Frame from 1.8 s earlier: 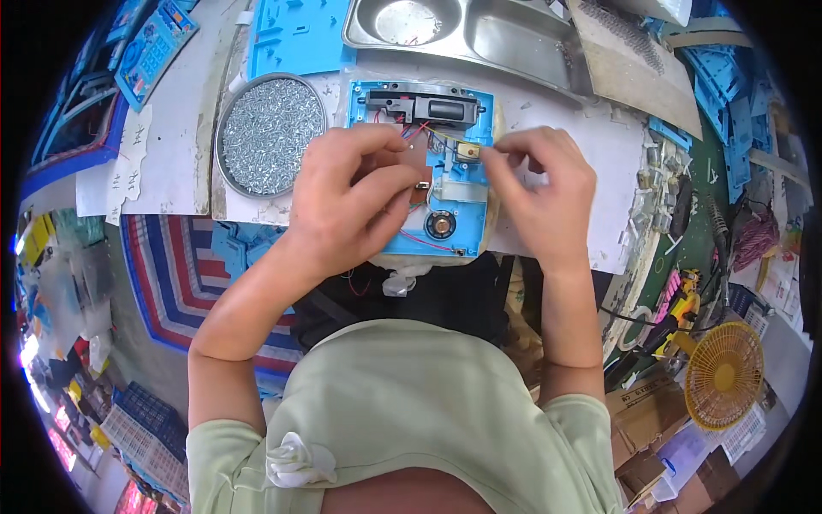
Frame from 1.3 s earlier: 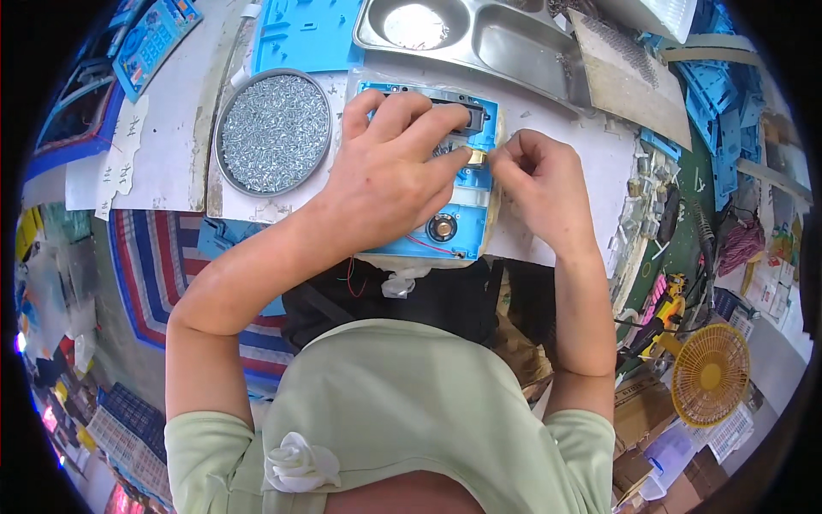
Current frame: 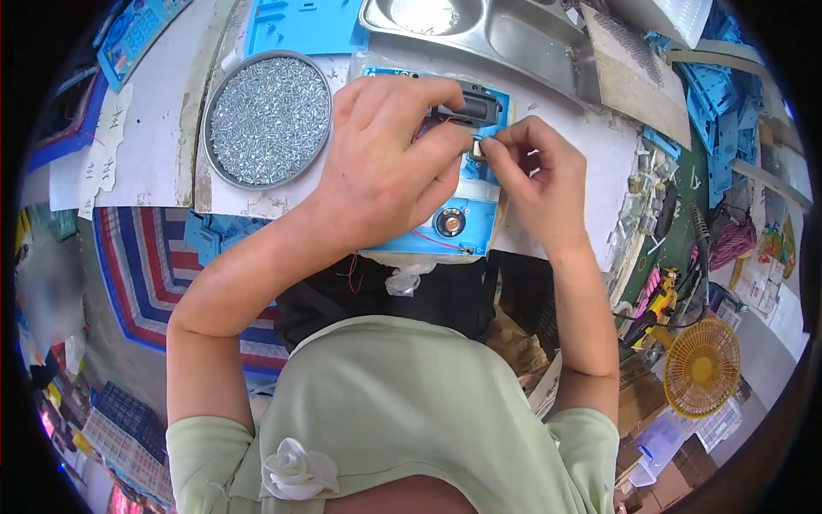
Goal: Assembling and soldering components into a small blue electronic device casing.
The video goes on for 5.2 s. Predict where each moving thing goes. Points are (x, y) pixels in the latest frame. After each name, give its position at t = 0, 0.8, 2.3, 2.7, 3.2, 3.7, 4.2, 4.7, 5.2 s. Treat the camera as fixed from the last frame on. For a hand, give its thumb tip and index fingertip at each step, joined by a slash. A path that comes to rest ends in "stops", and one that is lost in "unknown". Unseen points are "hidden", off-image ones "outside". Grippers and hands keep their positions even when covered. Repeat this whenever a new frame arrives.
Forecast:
blue plastic back cover: hidden hidden (452, 85) (453, 149) (433, 158) (432, 156) (441, 153) (428, 168) (428, 168)
left hand: (441, 160)/(467, 139) (442, 178)/(464, 145) (397, 104)/(402, 124) (407, 154)/(413, 77) (378, 189)/(357, 133) (376, 246)/(370, 135) (334, 215)/(346, 141) (279, 114)/(266, 114) (257, 114)/(240, 129)
right hand: (485, 150)/(500, 149) (687, 118)/(690, 117) (553, 149)/(563, 101) (491, 206)/(527, 153) (478, 203)/(487, 147) (489, 212)/(488, 146) (492, 214)/(491, 150) (322, 94)/(318, 82) (404, 53)/(411, 42)

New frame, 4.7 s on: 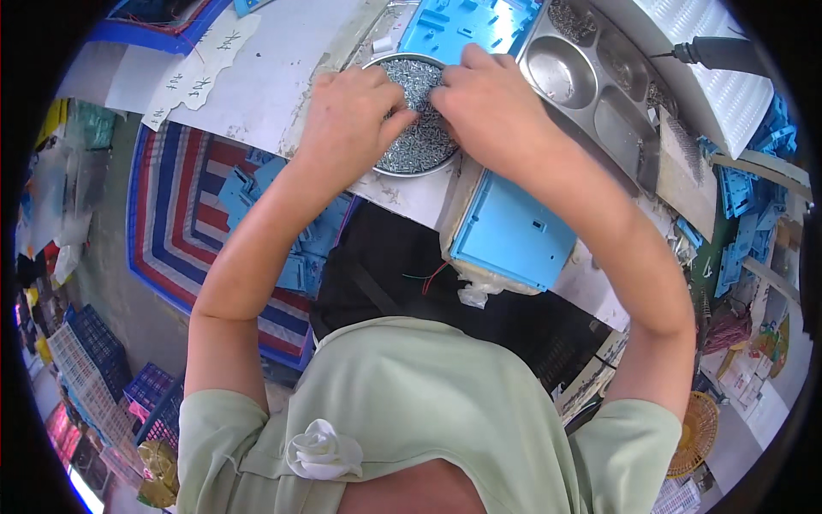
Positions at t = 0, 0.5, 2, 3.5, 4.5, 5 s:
left hand: (406, 114)/(394, 109) (394, 106)/(372, 112) (411, 156)/(402, 156) (492, 145)/(466, 135) (530, 252)/(541, 246) (517, 262)/(541, 254)
right hand: (450, 113)/(450, 102) (542, 113)/(545, 104) (600, 170)/(604, 164) (561, 229)/(569, 214) (619, 189)/(627, 176) (678, 198)/(683, 185)

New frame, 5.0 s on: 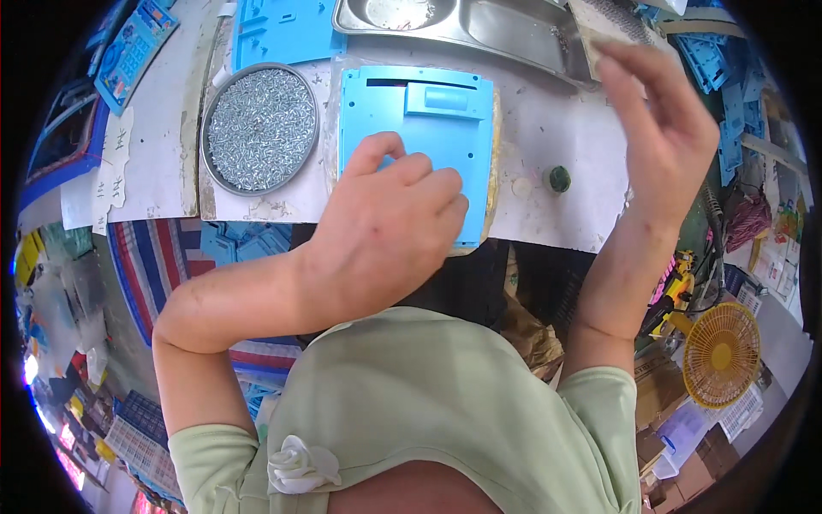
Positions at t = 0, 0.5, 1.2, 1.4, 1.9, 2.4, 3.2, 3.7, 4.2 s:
gray electric screwdriver: hidden outside outside outside outside (767, 229) (637, 347) (613, 327) (650, 225)
left hand: (428, 226)/(451, 207) (260, 152)/(249, 152) (262, 168)/(261, 157) (250, 157)/(248, 145) (295, 157)/(293, 131) (449, 186)/(438, 181) (403, 201)/(400, 198) (406, 204)/(406, 197) (409, 209)/(410, 197)

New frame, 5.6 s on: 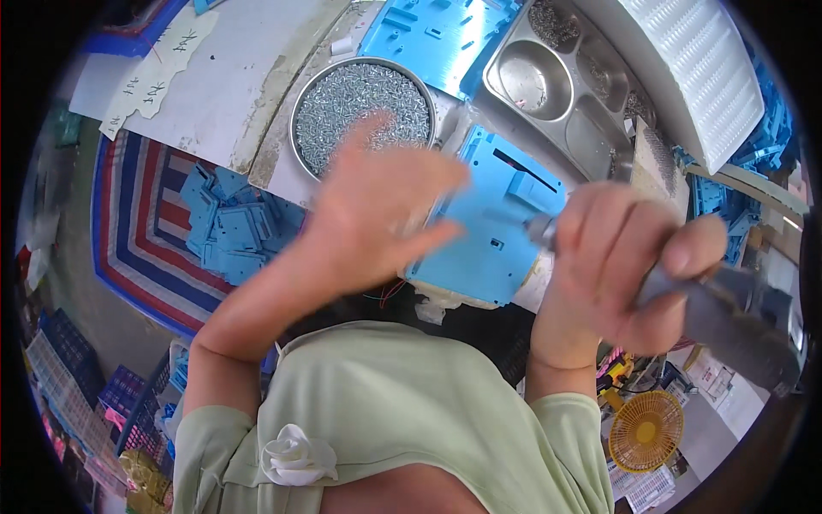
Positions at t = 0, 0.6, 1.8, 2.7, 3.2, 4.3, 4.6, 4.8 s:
gray electric screwdriver: (694, 298) (663, 158) (665, 290) (634, 350) (574, 382) (672, 331) (660, 284) (639, 337)
left hand: (432, 196)/(435, 179) (374, 139)/(371, 130) (435, 218)/(434, 208) (419, 252)/(413, 249) (335, 215)/(366, 171) (474, 239)/(505, 228) stops
right hand: (671, 311)/(677, 259) (578, 102)/(579, 82) (594, 300)/(590, 213) (530, 384)/(555, 303) (428, 366)/(463, 317) (647, 303)/(664, 279) (624, 258)/(637, 235) (604, 310)/(619, 289)

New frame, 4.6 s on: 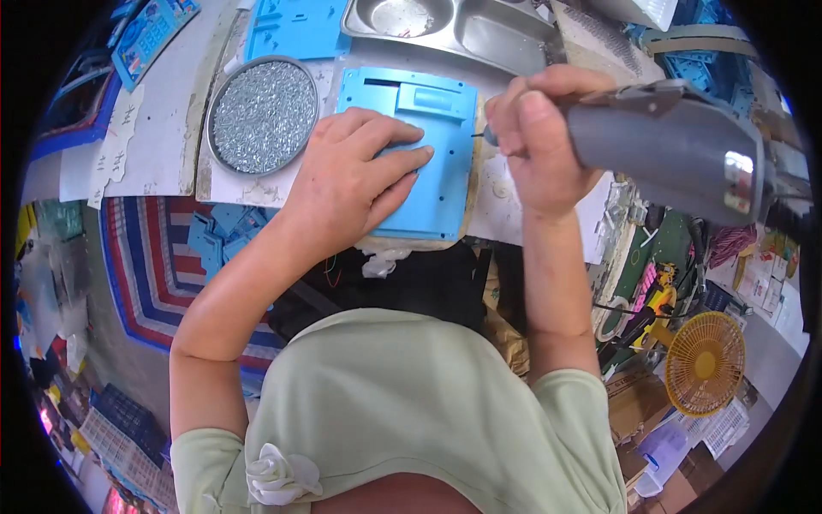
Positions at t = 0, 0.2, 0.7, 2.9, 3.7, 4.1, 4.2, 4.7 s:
blue device casing with circuit board: (406, 157) (406, 157) (378, 140) hidden hidden hidden hidden hidden
blue plastic back cover: (406, 153) (406, 153) (377, 136) hidden hidden hidden hidden hidden
gray electric screwdriver: (636, 141) (627, 214) (740, 259) hidden hidden hidden hidden hidden
left hand: (400, 176)/(425, 153) (397, 172)/(421, 149) (360, 118)/(345, 73) (375, 245)/(376, 232) (336, 240)/(322, 243) (343, 268)/(338, 251) (341, 253)/(338, 235) (338, 254)/(343, 241)
right hand: (541, 107)/(547, 75) (542, 180)/(554, 148) (700, 221)/(707, 151) (440, 145)/(451, 129) (377, 238)/(371, 211) (356, 248)/(357, 225) (365, 258)/(358, 230) unknown

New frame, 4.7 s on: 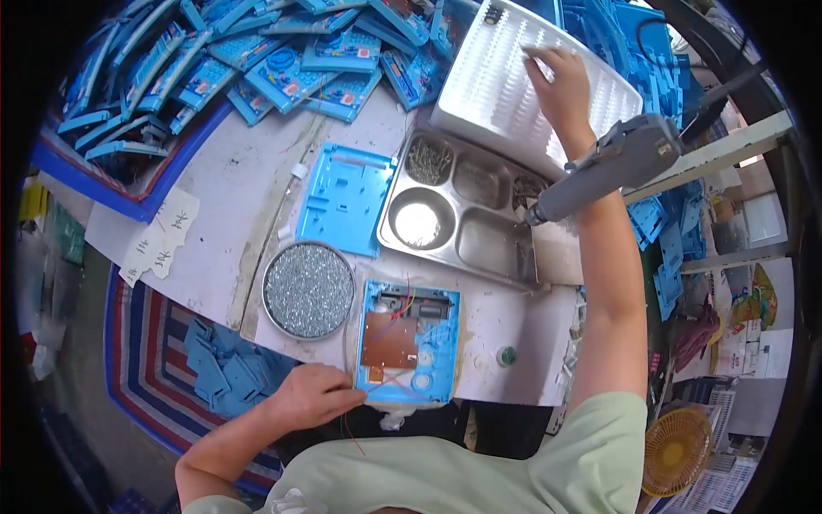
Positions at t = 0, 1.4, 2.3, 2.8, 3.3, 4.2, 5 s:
white plastic latch: hidden hidden (535, 317) (536, 367) (456, 405) (458, 362) (431, 358)
left hand: (354, 406)/(361, 398) (350, 401)/(358, 392) (467, 174)/(467, 172) (462, 295)/(471, 287) (421, 370)/(422, 366) (409, 356)/(411, 349) (411, 367)/(417, 361)
right hand: (527, 62)/(526, 51) (428, 385)/(432, 378) (538, 328)/(545, 313) (525, 375)/(542, 356) (452, 415)/(456, 394) (465, 372)/(469, 355) (438, 367)/(438, 351)

